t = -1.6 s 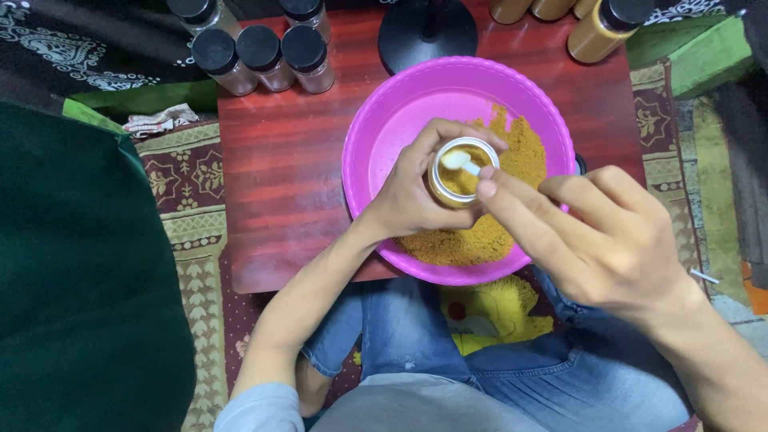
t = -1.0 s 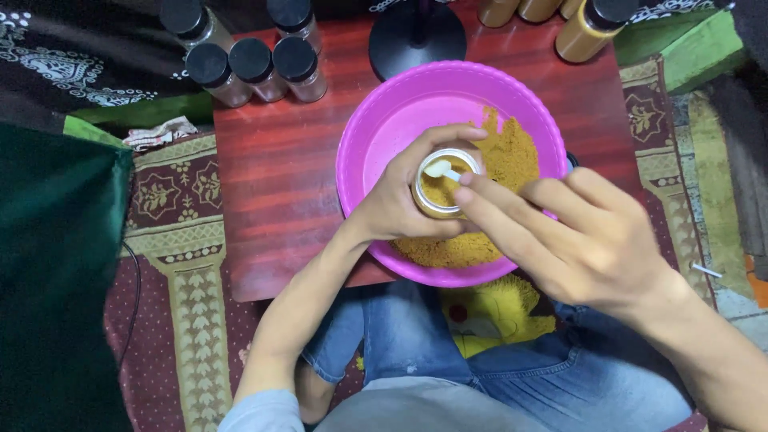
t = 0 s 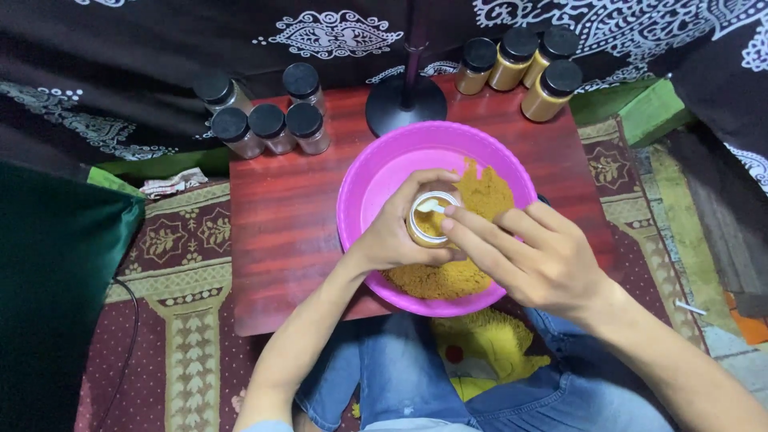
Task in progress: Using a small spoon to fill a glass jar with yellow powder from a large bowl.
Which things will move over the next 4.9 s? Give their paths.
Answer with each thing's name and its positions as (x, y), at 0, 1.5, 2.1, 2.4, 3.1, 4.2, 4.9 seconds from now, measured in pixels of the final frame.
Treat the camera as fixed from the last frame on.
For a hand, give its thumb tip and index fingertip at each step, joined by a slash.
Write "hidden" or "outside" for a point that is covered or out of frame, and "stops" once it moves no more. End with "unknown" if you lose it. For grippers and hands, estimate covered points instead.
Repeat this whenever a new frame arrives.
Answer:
open glass jar of yellow powder: (433, 220) (413, 223) (409, 226) (410, 228) (415, 229) stops
small white plastic spoon: (439, 209) (426, 213) (415, 220) (422, 222) stops
left hand: (451, 259)/(452, 177) (437, 249)/(423, 198) (436, 260)/(426, 198) (434, 262)/(430, 204) (441, 259)/(430, 204) (444, 254)/(433, 197) (443, 257)/(428, 195)
right hand: (473, 241)/(451, 212) (464, 205)/(442, 213) (452, 226)/(428, 227) (456, 230)/(434, 228) (474, 233)/(446, 231) (461, 225)/(447, 224) (457, 228)/(443, 229)

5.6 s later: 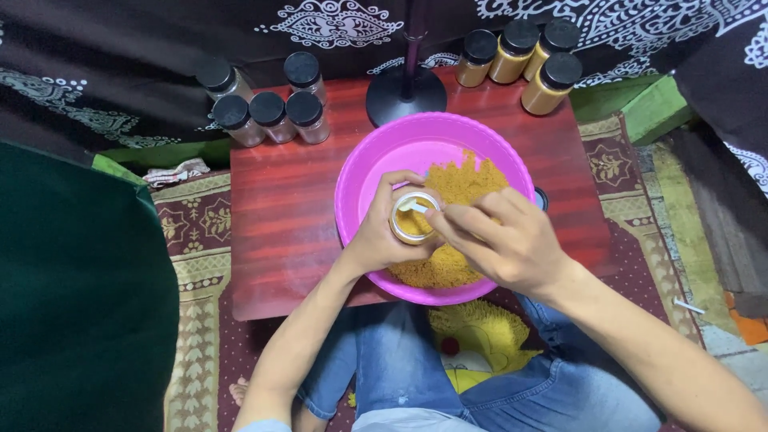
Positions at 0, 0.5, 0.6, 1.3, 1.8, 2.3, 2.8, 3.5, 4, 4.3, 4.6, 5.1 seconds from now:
left hand: (439, 248)/(421, 183) (445, 249)/(441, 188) (445, 250)/(440, 189) (444, 246)/(425, 189) (440, 240)/(426, 190) (437, 250)/(432, 183) (435, 247)/(427, 186) (427, 249)/(421, 183) (433, 242)/(419, 176) (434, 242)/(421, 177) (428, 248)/(419, 174) (422, 253)/(413, 178)
right hand: (454, 220)/(439, 216) (470, 220)/(443, 214) (460, 221)/(439, 217) (450, 222)/(433, 218) (459, 222)/(440, 219) (455, 216)/(438, 216) (448, 221)/(437, 223) (443, 226)/(426, 215) (446, 217)/(430, 208) (446, 218)/(431, 206) (452, 217)/(433, 212) (454, 220)/(432, 212)

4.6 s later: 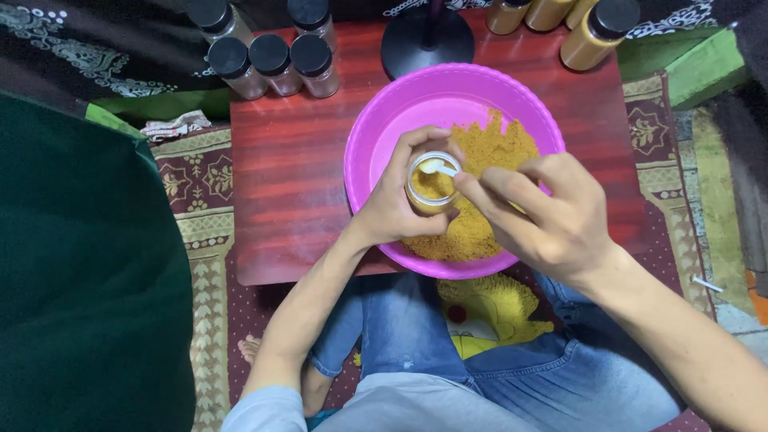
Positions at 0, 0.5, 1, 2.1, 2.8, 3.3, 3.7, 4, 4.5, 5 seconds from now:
small white plastic spoon: (446, 170) (448, 174) (443, 174) (440, 173) (443, 165) (446, 162) (447, 162) (442, 165) (437, 176) (435, 185)
left hand: (449, 216)/(444, 132) (442, 220)/(437, 136) (432, 221)/(444, 139) (446, 221)/(450, 140) (454, 204)/(444, 133) (459, 199)/(439, 129) (457, 199)/(437, 128) (455, 206)/(436, 127) (454, 220)/(443, 132) (453, 223)/(444, 138)
right hand: (482, 183)/(461, 177) (484, 188)/(460, 177) (478, 190)/(453, 177) (465, 190)/(450, 176) (471, 186)/(455, 167) (480, 181)/(460, 168) (475, 183)/(459, 170) (475, 185)/(454, 173) (462, 192)/(460, 206) (467, 204)/(454, 202)

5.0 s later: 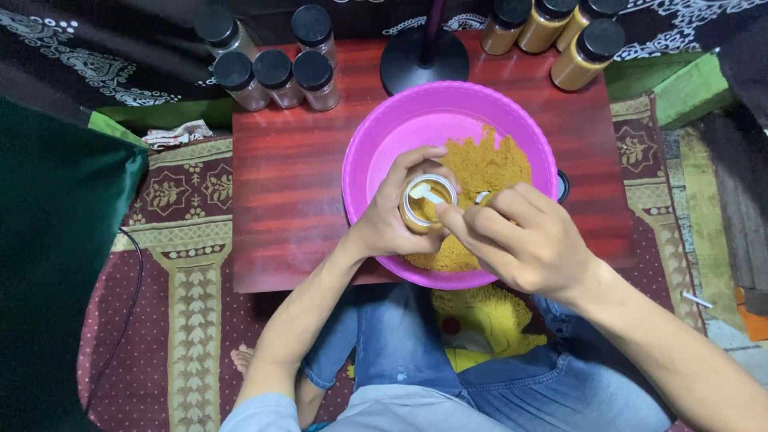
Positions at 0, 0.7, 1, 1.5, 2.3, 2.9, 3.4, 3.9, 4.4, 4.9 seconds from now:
open glass jar of yellow powder: (427, 203) (428, 204) (429, 204) (434, 201) (433, 206) (433, 196) (432, 194) (402, 170) (418, 180) (421, 187)
small white plastic spoon: (432, 197) (432, 197) (431, 198) (442, 186) (434, 196) (433, 193) (456, 180) (493, 161) (490, 163) (446, 182)
left hand: (448, 235)/(442, 154) (447, 239)/(443, 151) (445, 236)/(442, 150) (450, 233)/(449, 168) (449, 239)/(443, 154) (454, 230)/(451, 155) (455, 226)/(443, 144) (440, 202)/(408, 131) (442, 211)/(407, 133) (429, 223)/(427, 147)
right hand: (462, 215)/(450, 214) (473, 207)/(451, 208) (472, 204)/(445, 208) (475, 186)/(456, 191) (473, 197)/(446, 200) (470, 194)/(443, 198) (492, 182)/(480, 185) (520, 171)/(512, 158) (523, 182)/(516, 157) (482, 201)/(467, 184)

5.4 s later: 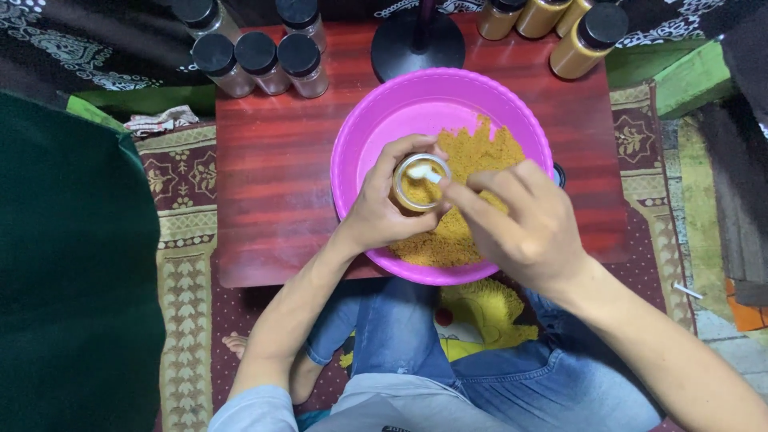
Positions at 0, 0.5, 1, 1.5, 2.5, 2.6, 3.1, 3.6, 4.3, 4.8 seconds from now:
small white plastic spoon: (432, 176) (417, 191) (430, 180) (434, 177) (431, 182) (427, 196) (433, 184) (435, 170) (431, 172) (427, 179)
left hand: (441, 212)/(429, 138) (444, 220)/(429, 135) (444, 225)/(429, 141) (447, 215)/(425, 138) (448, 200)/(408, 123) (449, 205)/(406, 124) (448, 195)/(407, 127) (451, 206)/(409, 128) (451, 213)/(412, 127) (453, 210)/(422, 135)
right hand: (469, 192)/(448, 180) (458, 209)/(428, 194) (471, 201)/(444, 185) (472, 196)/(446, 184) (461, 200)/(446, 190) (457, 216)/(443, 201) (461, 207)/(443, 190) (466, 195)/(450, 177) (456, 193)/(453, 180) (461, 195)/(451, 186)

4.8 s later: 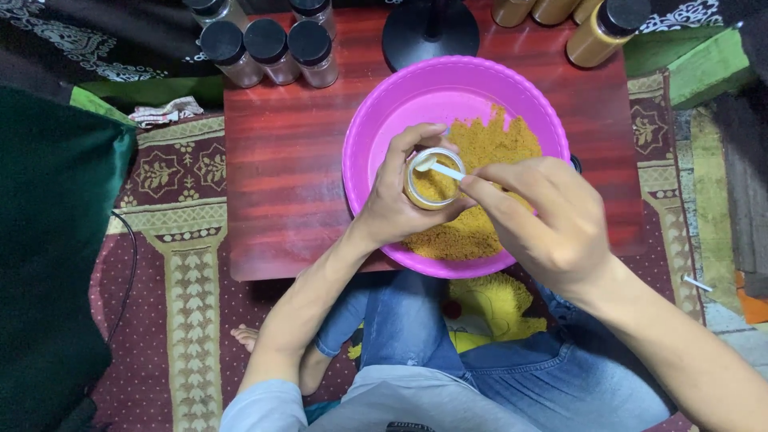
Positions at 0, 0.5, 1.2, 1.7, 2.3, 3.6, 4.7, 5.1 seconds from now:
left hand: (468, 203)/(439, 126) (461, 203)/(436, 119) (457, 207)/(437, 122) (448, 212)/(428, 129) (447, 219)/(440, 113) (449, 209)/(432, 123) stops
right hand: (479, 187)/(470, 178) (477, 198)/(460, 181) (484, 197)/(465, 183) (486, 203)/(468, 189) (489, 201)/(471, 183) (494, 201)/(476, 185) (480, 201)/(467, 186) (489, 202)/(472, 187)

